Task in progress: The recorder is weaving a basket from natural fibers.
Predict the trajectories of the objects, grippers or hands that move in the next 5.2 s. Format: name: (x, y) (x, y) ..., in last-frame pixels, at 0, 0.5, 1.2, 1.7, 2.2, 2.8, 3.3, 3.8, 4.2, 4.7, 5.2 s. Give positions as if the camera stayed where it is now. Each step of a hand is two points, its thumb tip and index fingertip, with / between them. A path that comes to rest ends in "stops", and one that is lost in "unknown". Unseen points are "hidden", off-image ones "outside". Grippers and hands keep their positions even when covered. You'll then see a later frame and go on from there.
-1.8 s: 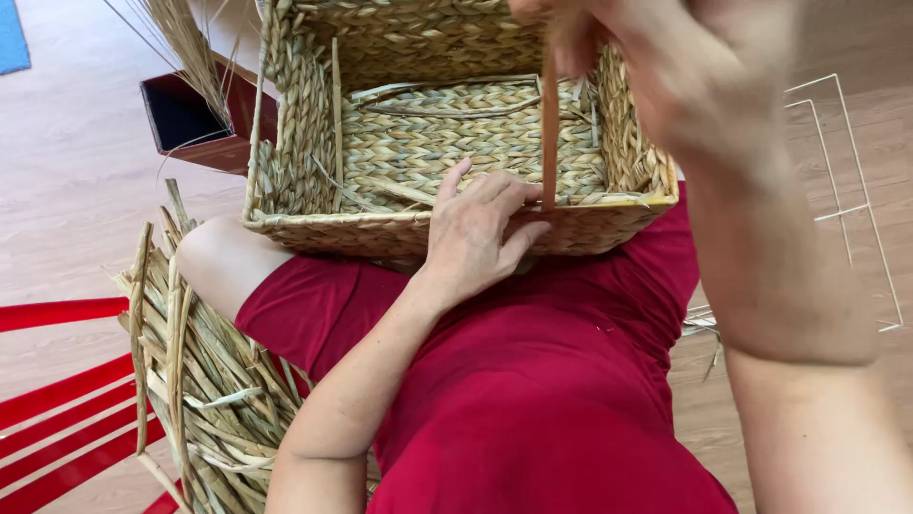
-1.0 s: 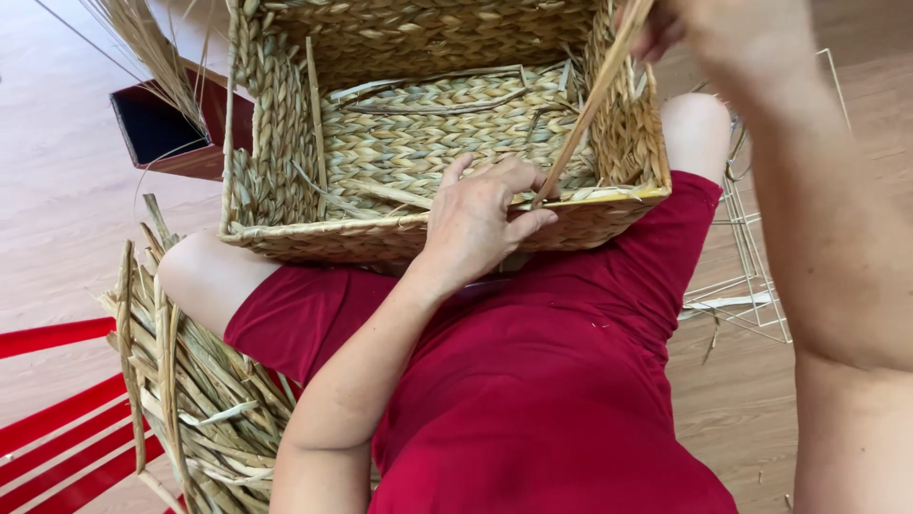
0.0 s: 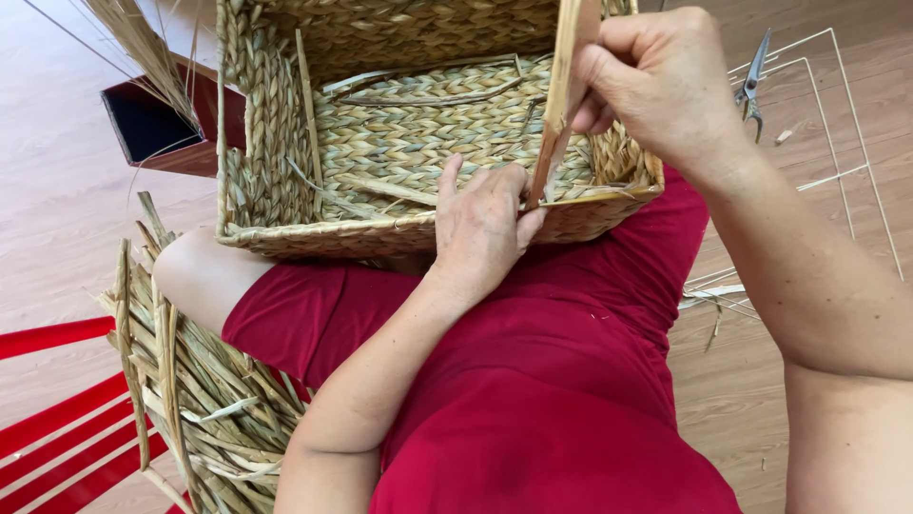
long flat fiber strip: (568, 64) (528, 88) (615, 363) (631, 317) (570, 387) (570, 69) (611, 79) (595, 69) (566, 75) (543, 97) (530, 146)
left hand: (540, 212)/(525, 191) (527, 203)/(516, 200) (524, 193)/(508, 202) (525, 194)/(508, 203) (544, 201)/(530, 202) (542, 205)/(532, 204) (553, 225)/(546, 190) (551, 217)/(539, 196) (545, 219)/(533, 194) (541, 205)/(528, 201) (535, 201)/(522, 205)
right hand: (575, 42)/(566, 75) (556, 123)/(553, 97) (635, 374)/(628, 371) (623, 327)/(617, 302) (589, 430)/(577, 401) outside outside/(613, 6) (607, 28)/(593, 63) (581, 53)/(567, 82) (546, 113)/(543, 138) (550, 252)/(559, 246)

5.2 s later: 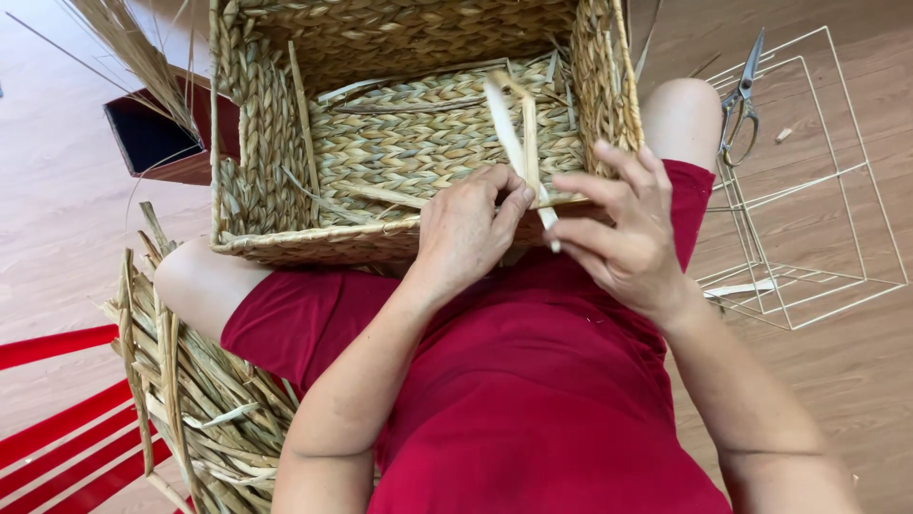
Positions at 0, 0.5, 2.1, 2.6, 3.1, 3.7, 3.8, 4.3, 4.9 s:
long flat fiber strip: (521, 136) (635, 368) (604, 82) (602, 98) (545, 113) (538, 123) (536, 164) (610, 323) (610, 371)
left hand: (529, 191)/(516, 196) (523, 193)/(508, 202) (545, 225)/(536, 193) (549, 221)/(537, 201) (541, 221)/(526, 203) (538, 200)/(522, 202) (538, 199)/(519, 199) (530, 188)/(514, 202) (550, 204)/(536, 203)
right hand: (545, 242)/(553, 235) (555, 286)/(539, 257) (642, 34)/(624, 28) (613, 52)/(593, 61) (554, 89)/(552, 109) (562, 238)/(561, 229) (583, 266)/(585, 260) (579, 274)/(569, 255) (589, 373)/(579, 347)

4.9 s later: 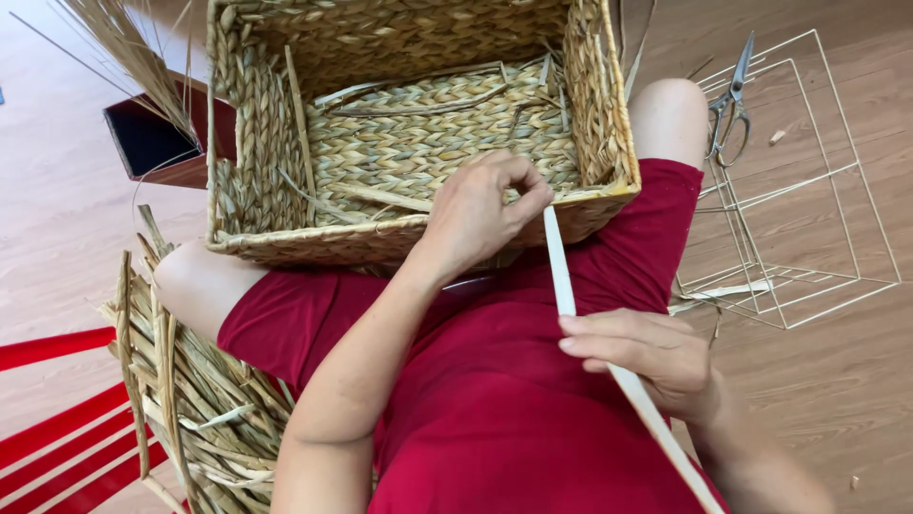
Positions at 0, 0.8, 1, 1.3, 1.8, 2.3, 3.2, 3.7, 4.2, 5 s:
long flat fiber strip: (606, 357) (589, 121) (585, 69) (582, 91) (569, 103) (534, 130) (602, 312) (570, 264) (739, 299) (667, 164)
left hand: (548, 193)/(534, 193) (548, 205)/(531, 189) (551, 210)/(538, 189) (553, 211)/(539, 196) (555, 207)/(533, 190) (548, 201)/(531, 193) (551, 195)/(529, 202) (552, 192)/(528, 197) (548, 211)/(550, 195) (551, 189)/(546, 188)

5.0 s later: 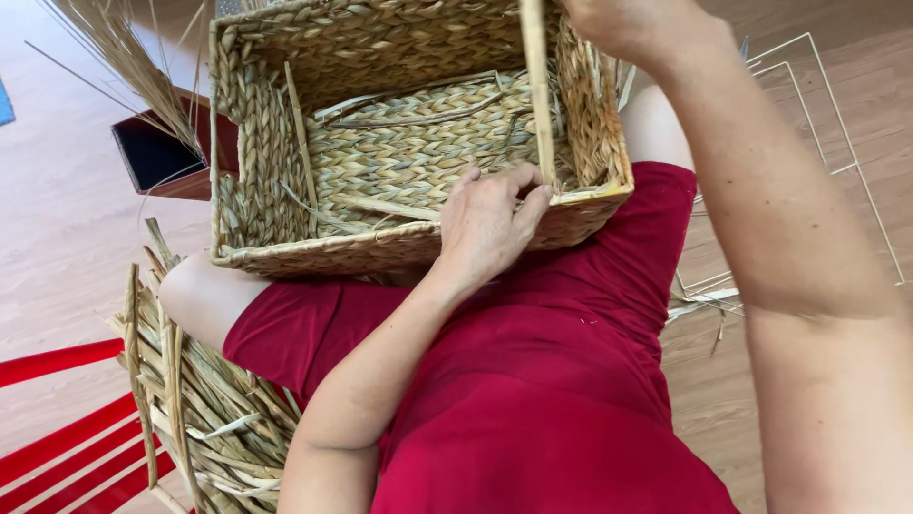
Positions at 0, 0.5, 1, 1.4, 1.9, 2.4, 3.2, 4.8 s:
long flat fiber strip: (660, 161) (620, 90) (590, 115) (598, 106) (582, 111) (557, 141) (667, 324) hidden
left hand: (548, 189)/(544, 188) (570, 214)/(560, 197) (566, 216)/(556, 197) (574, 214)/(563, 193) (557, 219)/(551, 189) (551, 196)/(541, 197) (552, 189)/(542, 194) (574, 219)/(565, 200)

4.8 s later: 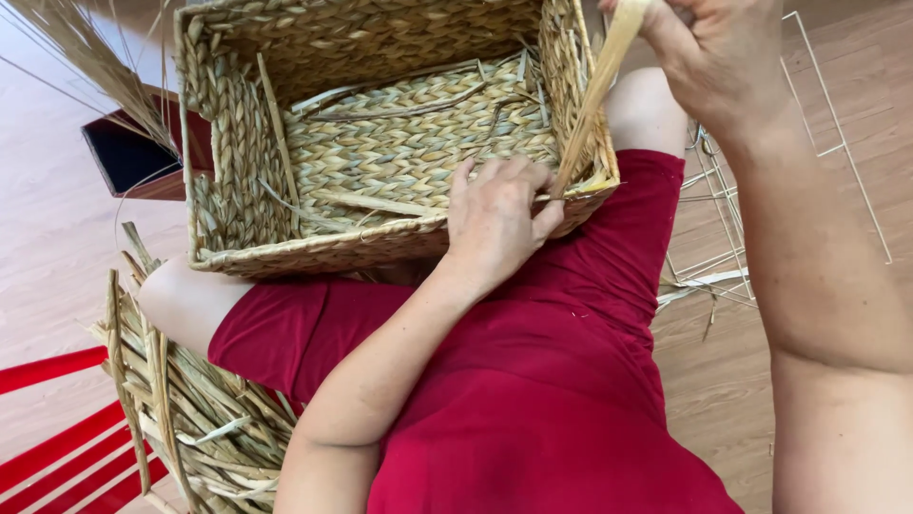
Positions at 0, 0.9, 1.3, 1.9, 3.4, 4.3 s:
long flat fiber strip: hidden (571, 108) (568, 129) (656, 308) (615, 81) (600, 121)
left hand: (558, 207)/(548, 188) (554, 209)/(546, 186) (556, 188)/(544, 185) (553, 186)/(534, 191) (566, 194)/(562, 177) (570, 209)/(559, 188)

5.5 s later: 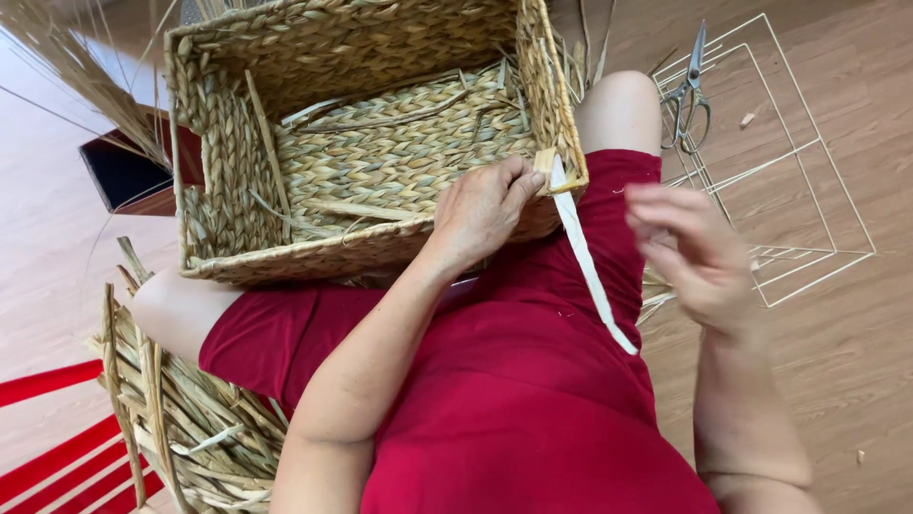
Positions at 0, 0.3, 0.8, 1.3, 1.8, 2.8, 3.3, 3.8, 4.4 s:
rectangular woven basket: (371, 137) (371, 138) (374, 139) (371, 138) (369, 137) (363, 136) (368, 135) (378, 134) (393, 134)
long flat fiber strip: (582, 250) (655, 257) (634, 327) (558, 83) (583, 112) (554, 160) (698, 229) (709, 242) (593, 87)
left hand: (539, 175)/(525, 188) (536, 176)/(523, 183) (559, 182)/(545, 188) (556, 206)/(535, 183) (559, 205)/(545, 190) (554, 184)/(537, 189) (554, 184)/(537, 169) (556, 204)/(559, 190) (560, 190)/(547, 179)
right hand: (650, 251)/(638, 233) (597, 227)/(590, 215) (577, 308)/(576, 282) (567, 34)/outside (583, 69)/(571, 75) (599, 163)/(594, 136) (737, 255)/(743, 238) (635, 211)/(627, 202) (611, 33)/(612, 47)

